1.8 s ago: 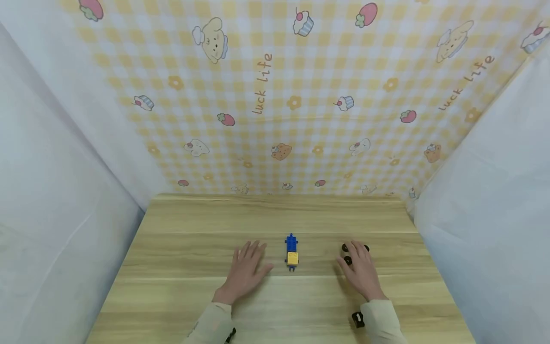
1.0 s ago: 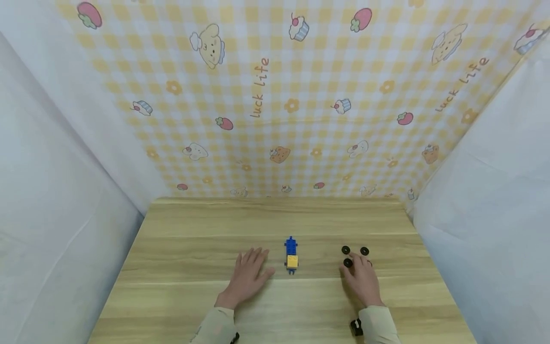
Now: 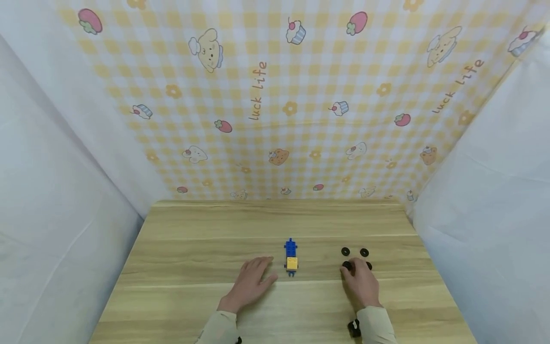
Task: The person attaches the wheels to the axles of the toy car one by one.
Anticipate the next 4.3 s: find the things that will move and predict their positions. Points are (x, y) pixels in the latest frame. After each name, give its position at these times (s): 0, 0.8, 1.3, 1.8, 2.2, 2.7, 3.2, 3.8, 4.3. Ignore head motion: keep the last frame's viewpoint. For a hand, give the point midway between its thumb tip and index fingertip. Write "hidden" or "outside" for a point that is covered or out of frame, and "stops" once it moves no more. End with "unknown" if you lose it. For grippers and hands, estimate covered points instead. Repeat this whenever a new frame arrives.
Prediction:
blue and yellow toy car: (291, 257) (291, 257) (291, 255) (291, 256) (290, 246) (289, 234) (290, 228) stops
black toy wheel: (347, 265) (340, 262) (331, 262) (311, 259) (304, 253) (298, 247) (295, 240) stops
right hand: (345, 269) (335, 265) (326, 264) (307, 259) (300, 251) (294, 248) (290, 241) stops

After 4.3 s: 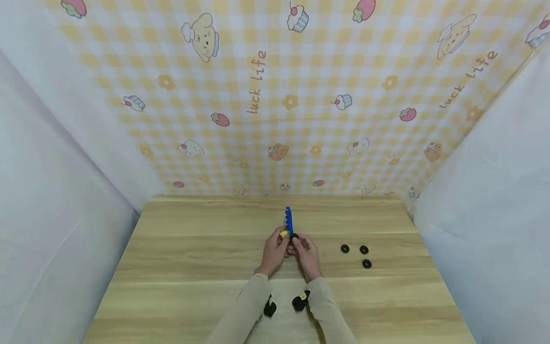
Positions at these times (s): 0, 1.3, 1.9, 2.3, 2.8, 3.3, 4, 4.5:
right hand: (290, 239) (286, 241) (286, 240) (286, 240) (286, 241) (288, 241) (343, 255) (368, 268)

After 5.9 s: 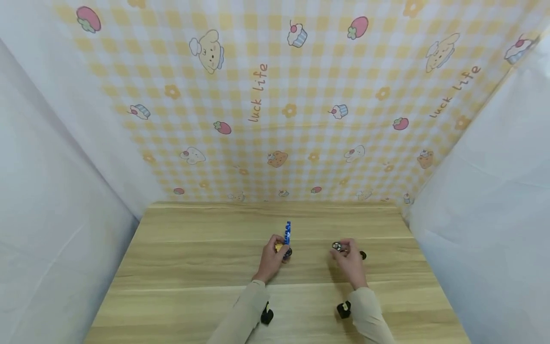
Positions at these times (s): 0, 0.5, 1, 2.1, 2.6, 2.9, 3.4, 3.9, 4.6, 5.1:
black toy wheel: (337, 247) (306, 239) (299, 232) (296, 233) (294, 232) hidden hidden hidden hidden hidden
left hand: (285, 245) (283, 244) (282, 236) (287, 231) (288, 229) (288, 231) (289, 232) (289, 232) (289, 233) (285, 231)
right hand: (333, 247) (302, 240) (296, 235) (293, 236) (290, 236) (289, 235) (290, 238) (291, 240) (291, 240) (297, 237)

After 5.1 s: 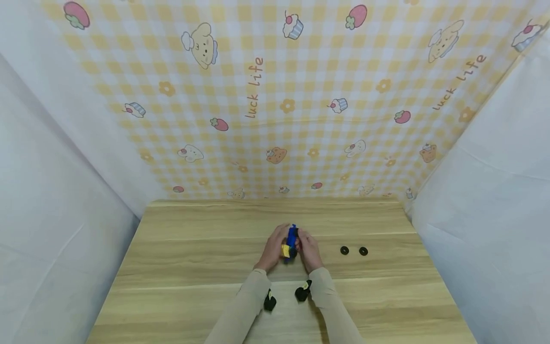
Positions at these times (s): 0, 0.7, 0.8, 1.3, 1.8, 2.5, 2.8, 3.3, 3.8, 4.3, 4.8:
blue and yellow toy car: (290, 243) (295, 234) (293, 233) (283, 228) (279, 227) (279, 227) (280, 226) (282, 225) (285, 225) stops
black toy wheel: (293, 252) (294, 245) (289, 244) hidden hidden hidden hidden (277, 235) stops
black toy wheel: hidden (306, 230) (302, 229) (291, 221) (287, 218) (279, 217) (276, 217) (277, 218) (282, 213) (283, 214) (285, 216)
black toy wheel: (345, 250) (345, 250) (345, 250) (345, 250) (345, 250) (343, 252) (341, 251) (303, 242) (294, 236) stops
left hand: (285, 229) (288, 236) (284, 234) (278, 232) (272, 230) (276, 226) (277, 227) (285, 232) stops
right hand: (297, 235) (305, 231) (304, 230) (321, 232) (344, 246) (342, 256) (339, 256) (300, 246) (289, 239) stops

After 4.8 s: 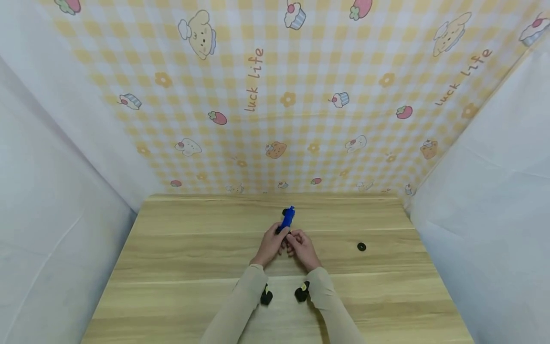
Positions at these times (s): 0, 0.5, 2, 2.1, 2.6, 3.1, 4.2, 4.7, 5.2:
black toy wheel: (361, 247) (361, 247) (361, 247) (361, 247) (361, 248) (362, 249) (303, 238) (297, 233) (298, 231)
right hand: (284, 238) (285, 233) (282, 236) (285, 237) (339, 243) (356, 247) (300, 238) (293, 234) (295, 233)

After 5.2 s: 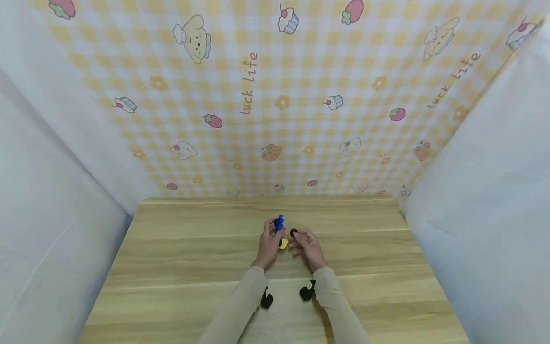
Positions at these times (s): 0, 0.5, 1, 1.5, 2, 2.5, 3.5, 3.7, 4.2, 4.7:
black toy wheel: (275, 223) hidden hidden hidden hidden (288, 227) (265, 216) (267, 217) (276, 220) (271, 225)
black toy wheel: (294, 232) (284, 227) (284, 224) hidden hidden hidden (277, 217) (279, 218) (287, 225) (283, 224)
left hand: (277, 224) (276, 223) (277, 224) (279, 227) (279, 227) (285, 235) (263, 225) (265, 224) (270, 228) (274, 235)
right hand: (291, 234) (281, 228) (280, 225) (280, 226) (280, 228) (289, 227) (275, 236) (276, 235) (280, 234) (280, 232)

